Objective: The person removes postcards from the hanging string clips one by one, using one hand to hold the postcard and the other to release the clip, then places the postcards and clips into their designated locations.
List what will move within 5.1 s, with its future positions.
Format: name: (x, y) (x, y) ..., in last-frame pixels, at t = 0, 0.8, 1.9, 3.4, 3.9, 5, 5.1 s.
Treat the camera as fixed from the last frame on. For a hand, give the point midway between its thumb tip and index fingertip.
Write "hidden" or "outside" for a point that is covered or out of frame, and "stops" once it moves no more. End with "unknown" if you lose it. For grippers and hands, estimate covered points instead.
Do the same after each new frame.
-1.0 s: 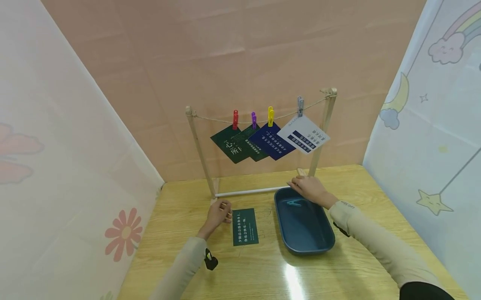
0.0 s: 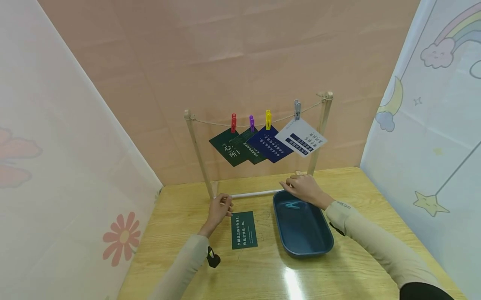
left hand: (234, 199) (234, 193) (238, 182) (235, 167) stops
right hand: (289, 188) (284, 184) (271, 174) (247, 135) (236, 120) (231, 119) (232, 120)

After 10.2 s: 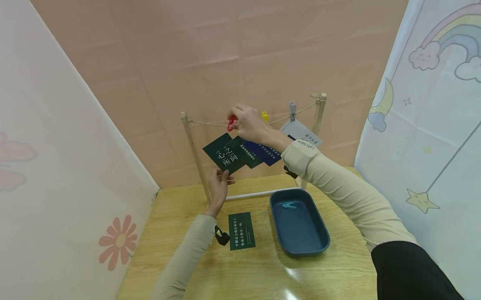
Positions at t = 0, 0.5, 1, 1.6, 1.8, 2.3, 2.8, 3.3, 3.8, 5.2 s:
dark green postcard with large white characters: (225, 153) (225, 154) (224, 156) (226, 157) (225, 157) (225, 157) (225, 159) (226, 160) (226, 161) (227, 164)
red clothespin: (232, 123) (231, 125) (232, 129) (237, 134) (237, 135) (238, 137) (237, 142) (238, 143) (241, 145) (247, 151)
left hand: (230, 170) (230, 171) (229, 173) (230, 174) (230, 174) (230, 174) (229, 176) (229, 176) (230, 177) (231, 182)
right hand: (233, 122) (233, 123) (235, 128) (240, 132) (241, 133) (240, 135) (241, 140) (243, 142) (246, 144) (251, 152)

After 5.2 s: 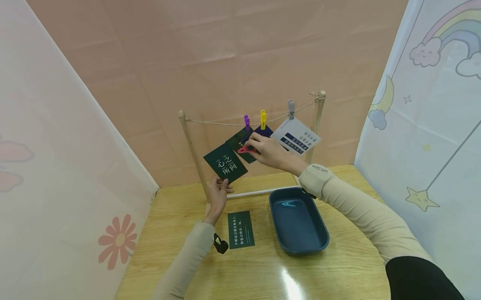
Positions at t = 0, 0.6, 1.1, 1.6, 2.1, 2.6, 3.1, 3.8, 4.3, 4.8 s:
dark green postcard with large white characters: (225, 163) (226, 164) (225, 166) (224, 167) (224, 169) (226, 170) (227, 171) stops
red clothespin: (245, 150) (247, 154) (249, 157) (252, 160) (254, 163) (256, 165) (257, 166) (259, 169) (262, 169) (263, 170)
left hand: (229, 181) (230, 181) (229, 182) (228, 184) (228, 185) (229, 186) (229, 188) (229, 190) stops
right hand: (249, 151) (252, 155) (255, 158) (257, 162) (258, 165) (260, 168) (262, 169) (265, 172) stops

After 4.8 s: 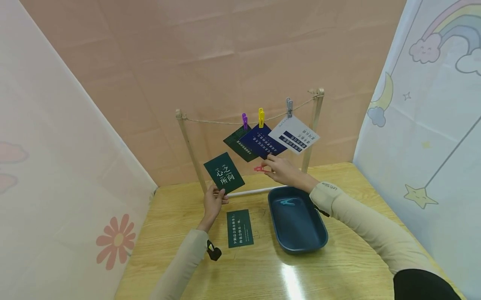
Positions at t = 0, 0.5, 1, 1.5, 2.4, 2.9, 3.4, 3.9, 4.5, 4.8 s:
dark green postcard with large white characters: (224, 173) (226, 176) (230, 180) (232, 184) (234, 190) (235, 194) (237, 199) (237, 204) (238, 210) (238, 212)
red clothespin: (262, 169) (264, 170) (267, 173) (268, 177) (268, 186) (269, 191) (270, 194) (272, 197) (275, 198) (278, 200)
left hand: (226, 191) (227, 194) (230, 197) (231, 201) (233, 209) (232, 213) (232, 217) (232, 221) (232, 227) (232, 230)
right hand: (266, 172) (269, 173) (272, 175) (273, 180) (274, 189) (274, 193) (276, 197) (278, 200) (282, 202) (283, 204)

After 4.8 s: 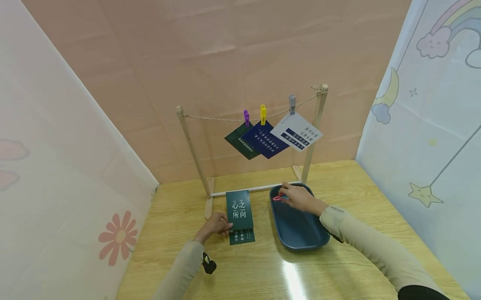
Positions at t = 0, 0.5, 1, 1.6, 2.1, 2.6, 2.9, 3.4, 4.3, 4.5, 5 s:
dark green postcard with large white characters: (239, 210) (239, 214) (239, 220) (238, 223) stops
red clothespin: (280, 198) (282, 203) (287, 208) stops
left hand: (234, 228) (234, 232) (233, 237) (232, 239) (232, 242) (232, 240) (232, 239) (233, 239) (233, 234) (234, 232) (235, 224)
right hand: (285, 202) (288, 207) (293, 210) (295, 212) (295, 211) (295, 211) (296, 211) (294, 209) (295, 198) (295, 197) (294, 193)

